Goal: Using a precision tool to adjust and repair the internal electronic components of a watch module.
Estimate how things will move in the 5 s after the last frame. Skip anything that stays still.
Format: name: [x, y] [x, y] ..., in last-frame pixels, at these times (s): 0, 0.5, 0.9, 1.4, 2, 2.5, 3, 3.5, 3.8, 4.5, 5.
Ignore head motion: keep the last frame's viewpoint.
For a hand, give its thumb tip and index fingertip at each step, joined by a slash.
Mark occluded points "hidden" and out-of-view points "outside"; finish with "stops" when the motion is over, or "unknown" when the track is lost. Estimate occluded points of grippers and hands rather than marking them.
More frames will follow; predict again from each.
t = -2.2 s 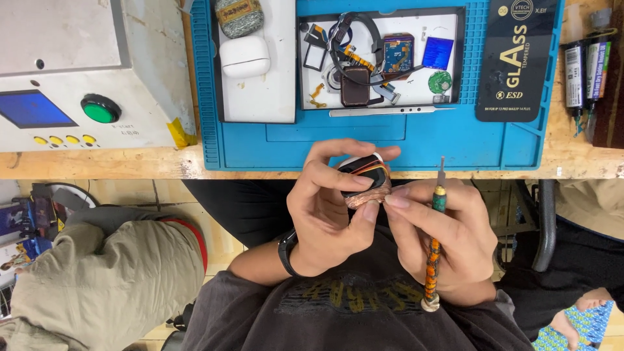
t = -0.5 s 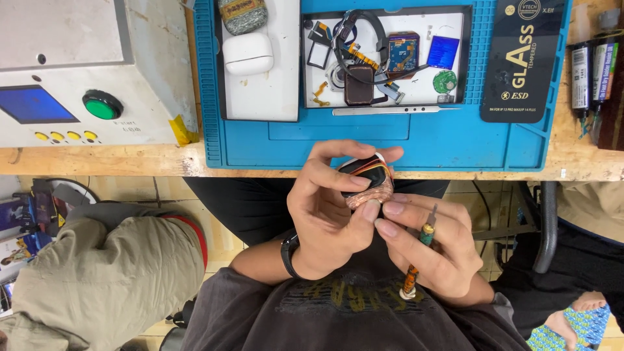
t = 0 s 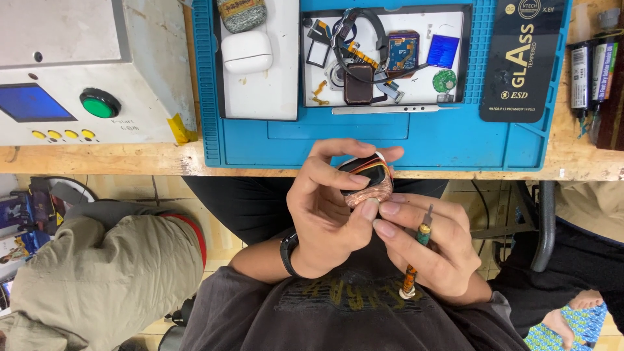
black watch module rubber-banded to a copper-colored case: [367, 180] [367, 181] [366, 181] [367, 185] [370, 186] [369, 181] [380, 142] [377, 124] [376, 121] [361, 128] [360, 127]
precision knife with orange and green handle: [418, 252] [419, 249] [419, 250] [457, 218] [452, 213] [451, 206] [525, 171] [569, 108] [559, 101] [567, 138] [422, 206]
left hand: [375, 204]/[362, 188] [372, 202]/[362, 189] [375, 204]/[363, 189] [379, 207]/[365, 196] [384, 210]/[369, 195] [382, 203]/[367, 189] [385, 152]/[373, 149] [377, 134]/[367, 130] [377, 133]/[365, 128] [366, 137]/[358, 133] [367, 138]/[357, 130]
right hand: [379, 224]/[382, 222] [379, 220]/[385, 222] [377, 224]/[384, 224] [401, 209]/[417, 178] [395, 203]/[413, 174] [394, 197]/[412, 170] [517, 133]/[512, 92] [539, 67]/[544, 56] [527, 65]/[529, 58] [560, 96]/[553, 80] [398, 195]/[391, 171]

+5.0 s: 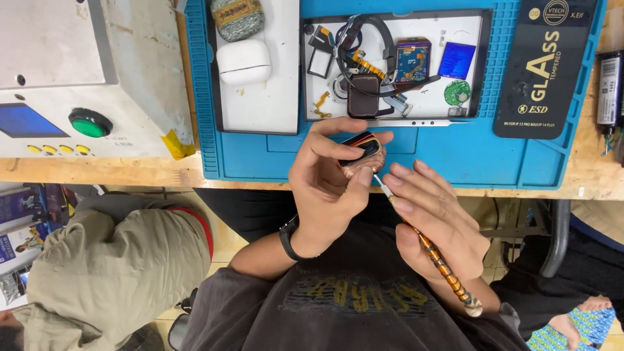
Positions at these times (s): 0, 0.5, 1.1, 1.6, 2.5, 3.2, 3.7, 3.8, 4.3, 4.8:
black watch module rubber-banded to a copper-colored case: [363, 156] [360, 153] [360, 154] [360, 154] [361, 155] [351, 196] [356, 58] [357, 51] [328, 71] [336, 113]
precision knife with orange and green handle: [427, 244] [420, 241] [419, 244] [420, 242] [438, 242] outside outside outside [434, 42] [436, 57]
left hand: [370, 168]/[360, 159] [368, 166]/[358, 159] [367, 166]/[357, 160] [367, 165]/[354, 159] [353, 167]/[358, 156] [329, 216]/[352, 170] [394, 123]/outside [388, 101]/outside [359, 91]/outside [365, 131]/[305, 111]
right hand: [402, 230]/[395, 203] [391, 212]/[389, 194] [390, 216]/[388, 191] [391, 211]/[386, 191] [421, 238]/[412, 190] [572, 185]/[556, 151] outside outside [361, 91]/outside [369, 133]/[335, 10]

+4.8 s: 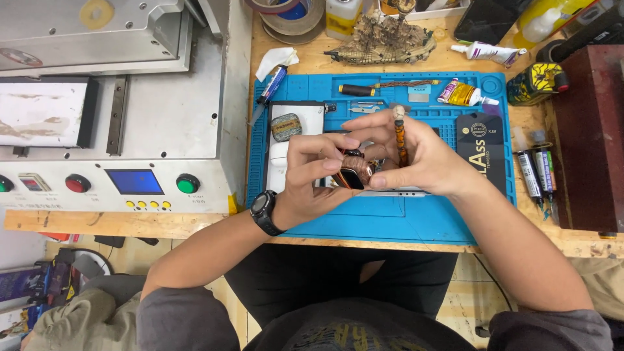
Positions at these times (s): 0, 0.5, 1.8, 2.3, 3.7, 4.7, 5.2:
black watch module rubber-banded to a copper-colored case: [352, 171] [369, 143] [358, 154] [362, 160] [359, 161] [351, 155] [351, 152]
precision knife with orange and green handle: [402, 144] [431, 122] [424, 194] [428, 204] [417, 210] [409, 174] [409, 169]
left hand: [368, 182]/[339, 164] [358, 160]/[348, 114] [351, 172]/[346, 138] [353, 176]/[350, 139] [349, 176]/[348, 140] [353, 178]/[345, 142] [351, 171]/[344, 140]
right hand: [371, 183]/[350, 124] [380, 152]/[377, 109] [372, 172]/[372, 160] [374, 189]/[390, 181] [371, 192]/[391, 194] [365, 175]/[372, 159] [364, 170]/[373, 157]

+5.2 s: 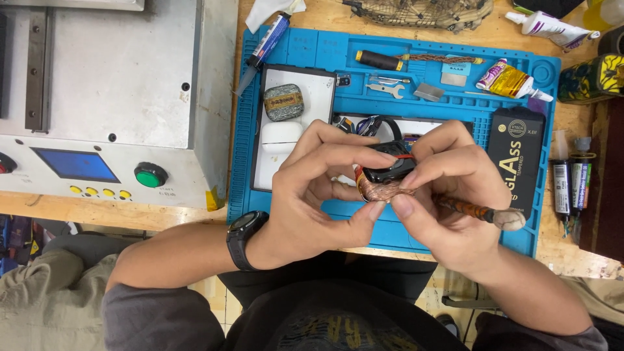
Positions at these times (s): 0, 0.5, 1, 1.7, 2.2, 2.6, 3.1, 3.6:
black watch module rubber-banded to a copper-colored case: [386, 172] [387, 168] [389, 171] [389, 172] [393, 158] [395, 152] [398, 153] [386, 134]
precision knife with orange and green handle: [466, 208] [461, 199] [463, 201] [465, 203] [462, 191] [462, 192] [463, 187] [524, 106]
left hand: [386, 201]/[383, 159] [380, 198]/[382, 153] [386, 200]/[383, 154] [386, 201]/[384, 156] [385, 191]/[389, 145] [383, 177]/[390, 143] [386, 176]/[392, 139] [378, 149]/[380, 113]
right hand: [399, 195]/[414, 180] [401, 186]/[418, 172] [400, 188]/[415, 173] [400, 189]/[418, 176] [401, 171]/[415, 162] [398, 167]/[419, 157] [399, 164]/[419, 154] [496, 107]/[484, 97]

